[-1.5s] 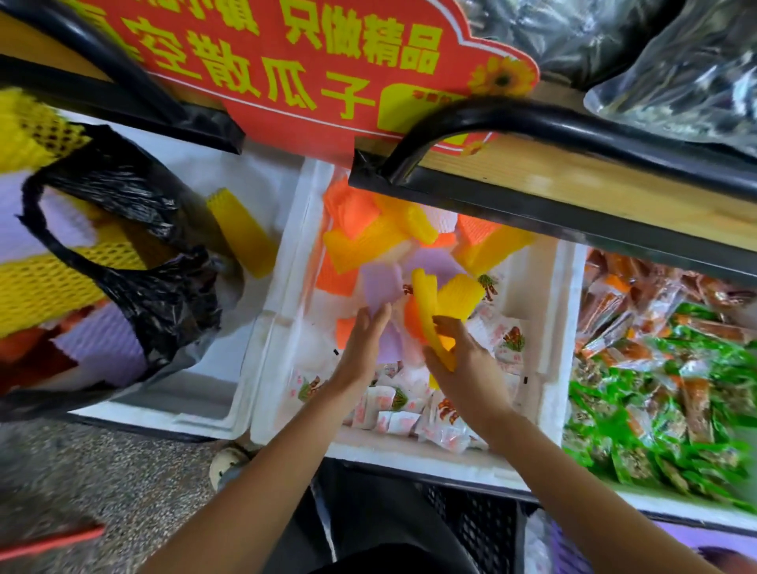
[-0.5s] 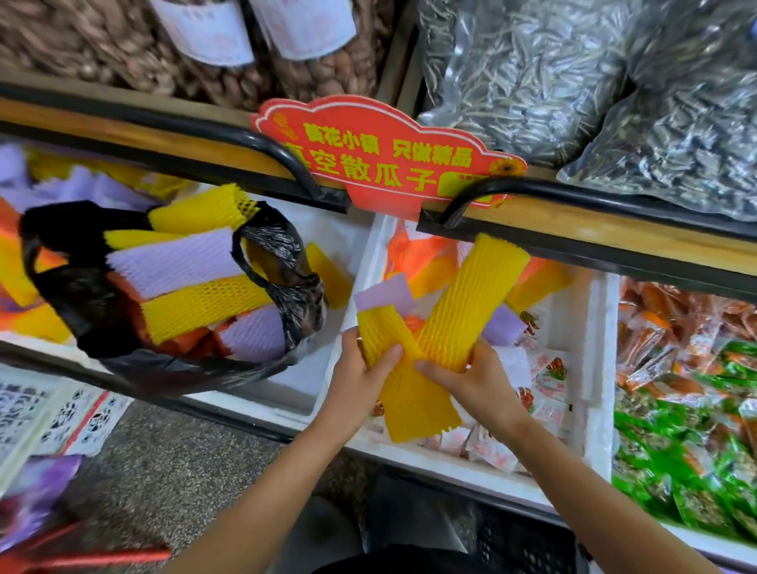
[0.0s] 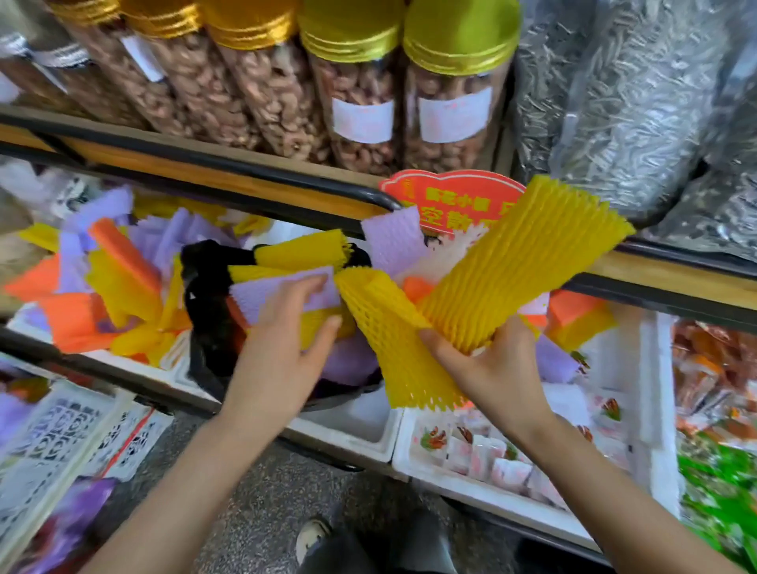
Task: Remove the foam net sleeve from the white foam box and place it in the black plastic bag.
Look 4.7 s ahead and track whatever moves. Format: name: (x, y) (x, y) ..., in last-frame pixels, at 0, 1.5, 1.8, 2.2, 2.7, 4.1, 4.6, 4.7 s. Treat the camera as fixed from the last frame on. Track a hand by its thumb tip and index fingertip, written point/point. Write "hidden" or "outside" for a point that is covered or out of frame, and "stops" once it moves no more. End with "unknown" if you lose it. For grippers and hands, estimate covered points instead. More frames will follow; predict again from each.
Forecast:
black plastic bag: (266, 325) (270, 323) (280, 317) (271, 323) (303, 334) stops
bunch of mostly yellow foam sleeves: (461, 296) (200, 288) (210, 275) (202, 300) (207, 334) hidden hidden hidden
orange foam net sleeve: (462, 393) (462, 393) (462, 393) (462, 393) (462, 393) (465, 381) (442, 371) (445, 372)
yellow foam net sleeve: hidden (503, 339) (503, 339) (503, 339) (503, 339) (503, 339) (475, 368) (476, 374)
purple foam net sleeve: (554, 359) (554, 359) (554, 359) (554, 359) (554, 359) (530, 337) (490, 382) (487, 383)
left hand: (341, 313)/(332, 285) (108, 237)/(119, 238) (152, 219)/(154, 211) (119, 233)/(121, 239) (192, 251)/(193, 232) (456, 383)/(451, 382) (462, 378)/(452, 362) (475, 382)/(456, 365)
right hand: (423, 328)/(462, 332) (224, 299)/(224, 273) (248, 319)/(243, 299) (205, 324)/(226, 334) (346, 297)/(341, 293) (517, 343)/(526, 324) (474, 388)/(489, 387) (476, 392)/(486, 387)

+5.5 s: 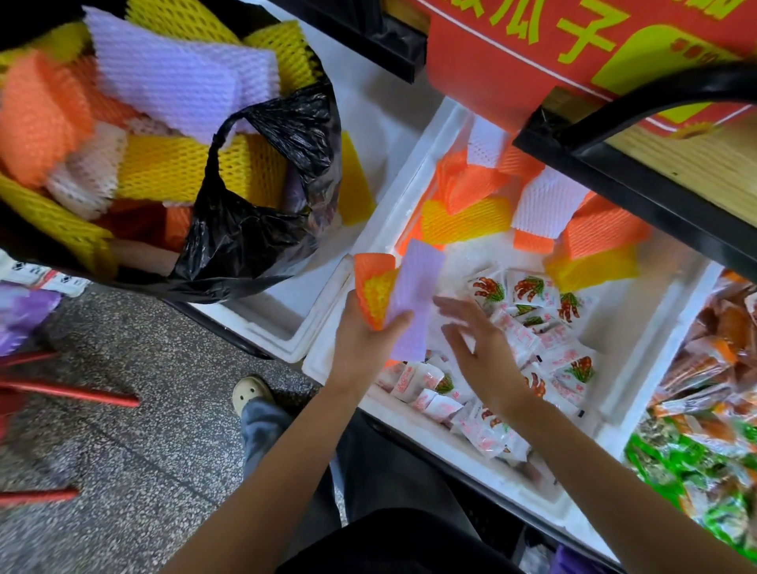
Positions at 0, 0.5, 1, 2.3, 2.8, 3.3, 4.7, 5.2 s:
orange foam net sleeve: (371, 284) (332, 300) (373, 349) (282, 296) (353, 309) (348, 304) (324, 313) (318, 309)
yellow foam net sleeve: (377, 296) (333, 308) (369, 316) hidden hidden hidden hidden hidden
purple foam net sleeve: (414, 299) (374, 312) (389, 368) (343, 276) hidden hidden hidden hidden
white foam net sleeve: (467, 320) (470, 306) (401, 342) (328, 328) (392, 356) (389, 365) (371, 381) (364, 386)
flat yellow foam net sleeve: (354, 180) (354, 180) (354, 180) (353, 147) (411, 306) (401, 314) (380, 331) (382, 335)
bunch of orange and yellow foam sleeves: (461, 204) (461, 204) (461, 204) (461, 204) (461, 204) (447, 208) (432, 295) (444, 274)
left hand: (407, 310)/(380, 290) (365, 320)/(333, 305) (385, 327)/(387, 325) (335, 319)/(307, 315) (409, 322)/(361, 313) (415, 328)/(357, 318) (386, 349)/(345, 334) (389, 348)/(331, 329)
right hand: (449, 324)/(443, 293) (476, 305)/(496, 285) (407, 337)/(427, 313) (356, 165)/(361, 160) (421, 318)/(415, 305) (439, 220)/(472, 159) (433, 300)/(426, 266) (453, 275)/(468, 249)

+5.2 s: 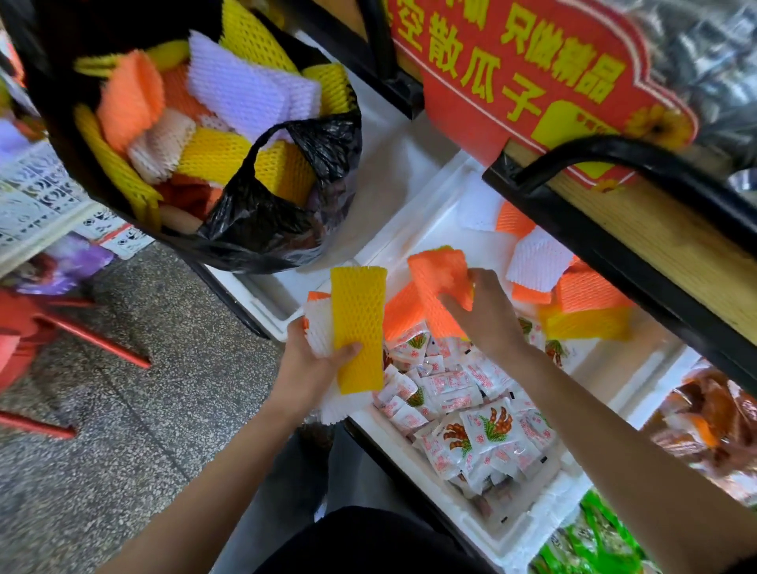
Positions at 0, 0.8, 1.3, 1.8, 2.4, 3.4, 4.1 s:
black plastic bag: (213, 154) (213, 154) (213, 154) (213, 154) (303, 199) (299, 216) (299, 216)
orange foam net sleeve: (316, 302) (256, 58) (263, 75) (339, 157) (349, 215) (271, 192) (271, 192)
white foam net sleeve: (328, 361) (118, 80) (182, 67) (256, 153) (290, 235) hidden hidden
flat yellow foam net sleeve: (358, 328) (187, 35) (205, 64) (281, 157) hidden hidden hidden
bunch of orange and yellow foam sleeves: (432, 292) (233, 82) (227, 121) (264, 198) (285, 251) hidden hidden
orange foam net sleeve: hidden hidden (407, 301) (407, 301) (407, 301) (407, 301) (428, 301)
yellow foam net sleeve: (588, 322) (588, 322) (588, 322) (588, 322) (588, 322) (588, 322) (565, 315)
left hand: (364, 343)/(320, 317) (158, 101)/(105, 4) (213, 125)/(159, 12) (239, 191)/(261, 105) (257, 271)/(287, 203) (409, 330)/(421, 295) (438, 316)/(422, 280)
right hand: (438, 294)/(459, 276) (178, 136)/(222, 86) (231, 168)/(271, 135) (326, 206)/(358, 200) (303, 181)/(311, 197) (540, 342)/(577, 324) (552, 324)/(558, 327)

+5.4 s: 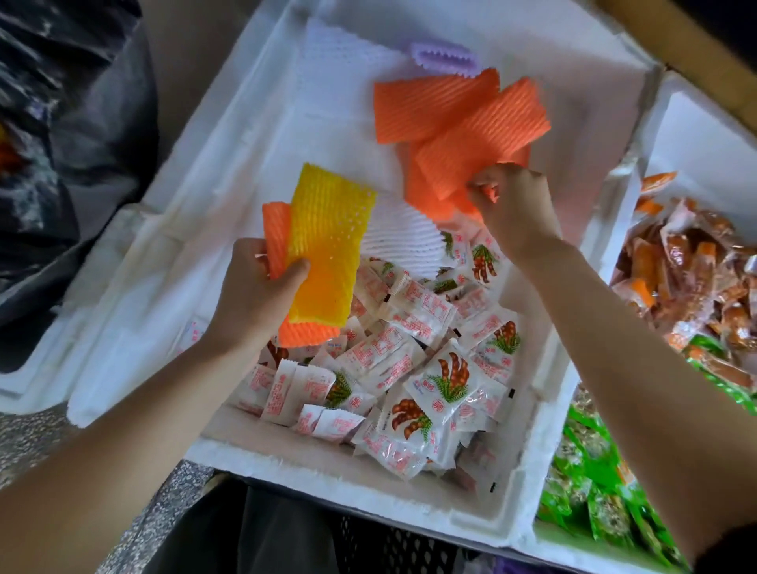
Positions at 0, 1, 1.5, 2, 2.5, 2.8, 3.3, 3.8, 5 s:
black plastic bag: (71, 178) (71, 178) (71, 178) (71, 178) (71, 178) (71, 178) (71, 178) (46, 135) outside
orange foam net sleeve: (287, 272) (258, 250) (225, 275) (187, 304) hidden hidden hidden hidden hidden
yellow foam net sleeve: (328, 245) (281, 211) (242, 226) (139, 267) hidden hidden hidden hidden hidden
orange foam net sleeve: (483, 138) (320, 264) (295, 304) (274, 323) hidden hidden hidden hidden hidden
bunch of orange and purple foam sleeves: (435, 95) (402, 94) (372, 205) (389, 187) hidden hidden hidden hidden hidden
left hand: (306, 251)/(281, 243) (299, 261)/(270, 239) (268, 292)/(239, 258) (242, 289)/(205, 263) unknown
right hand: (470, 190)/(470, 182) (401, 137)/(422, 64) (362, 242)/(366, 223) (383, 250)/(404, 199) unknown

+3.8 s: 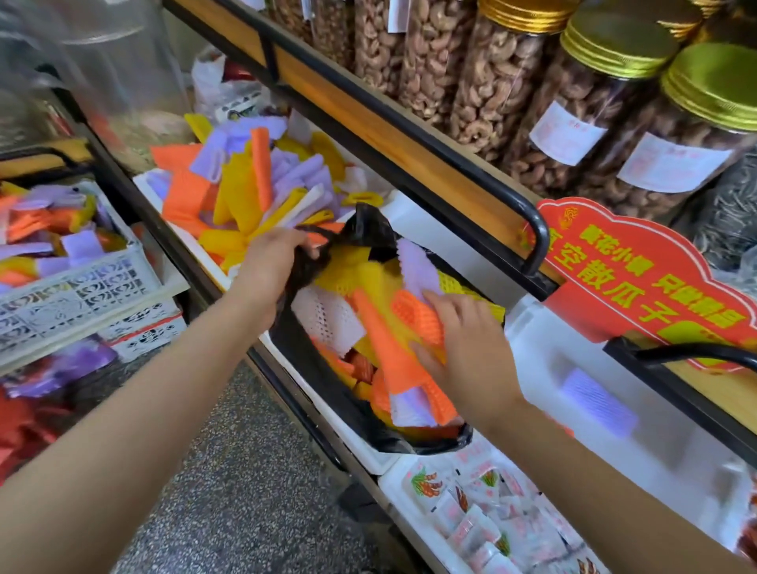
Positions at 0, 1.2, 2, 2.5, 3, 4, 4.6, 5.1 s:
black plastic bag: (373, 331) (362, 319) stops
pair of orange foam net sleeves: hidden hidden (551, 438) (544, 455) (484, 448) (453, 452) stops
orange foam net sleeve: hidden hidden (594, 493) (576, 471) (560, 452) (549, 435) (481, 461) (481, 458)
white foam net sleeve: (495, 395) (495, 395) (495, 395) (495, 395) (495, 395) (495, 395) (495, 395) (520, 403)
pale lilac foam net sleeve: (556, 456) (556, 456) (556, 456) (556, 456) (556, 456) hidden (498, 487) (501, 484)
left hand: (317, 238)/(323, 239) (431, 318)/(432, 305) (545, 470)/(560, 432) (530, 456)/(541, 442) (513, 449)/(506, 442) (482, 446)/(476, 444) (496, 463)/(490, 449) (497, 457)/(488, 446)
right hand: (409, 347)/(422, 303) (481, 355)/(468, 331) (576, 498)/(583, 472) (600, 462)/(589, 456) (569, 442)/(568, 419) (556, 441)/(562, 431) (518, 447)/(511, 422) (534, 396)/(540, 392)

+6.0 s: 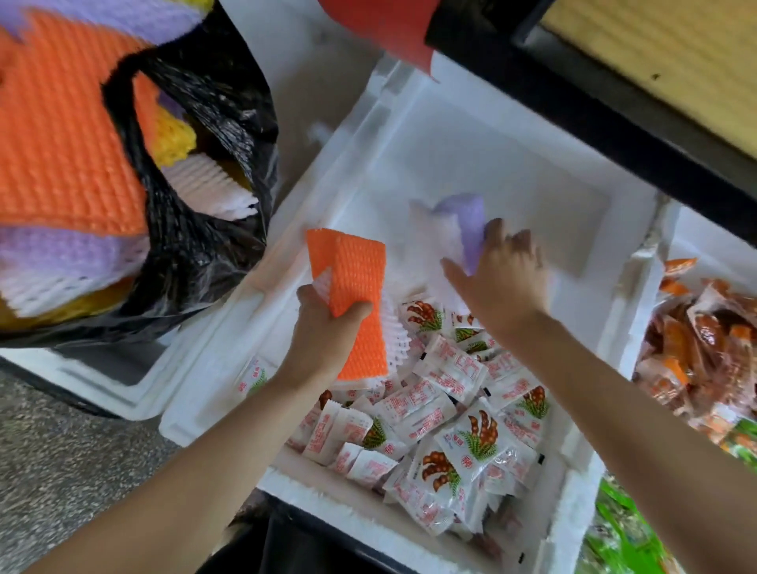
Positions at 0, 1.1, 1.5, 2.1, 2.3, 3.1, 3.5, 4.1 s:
black plastic bag: (148, 189) (148, 189) (124, 192) (43, 180) stops
pair of orange foam net sleeves: (349, 302) hidden outside outside outside hidden hidden hidden
orange foam net sleeve: (360, 305) hidden outside hidden hidden hidden hidden hidden
white foam net sleeve: (433, 249) hidden outside hidden hidden hidden hidden hidden
purple foam net sleeve: (465, 227) hidden outside hidden hidden hidden hidden hidden
pale lilac foam net sleeve: (393, 337) outside hidden hidden hidden hidden hidden hidden

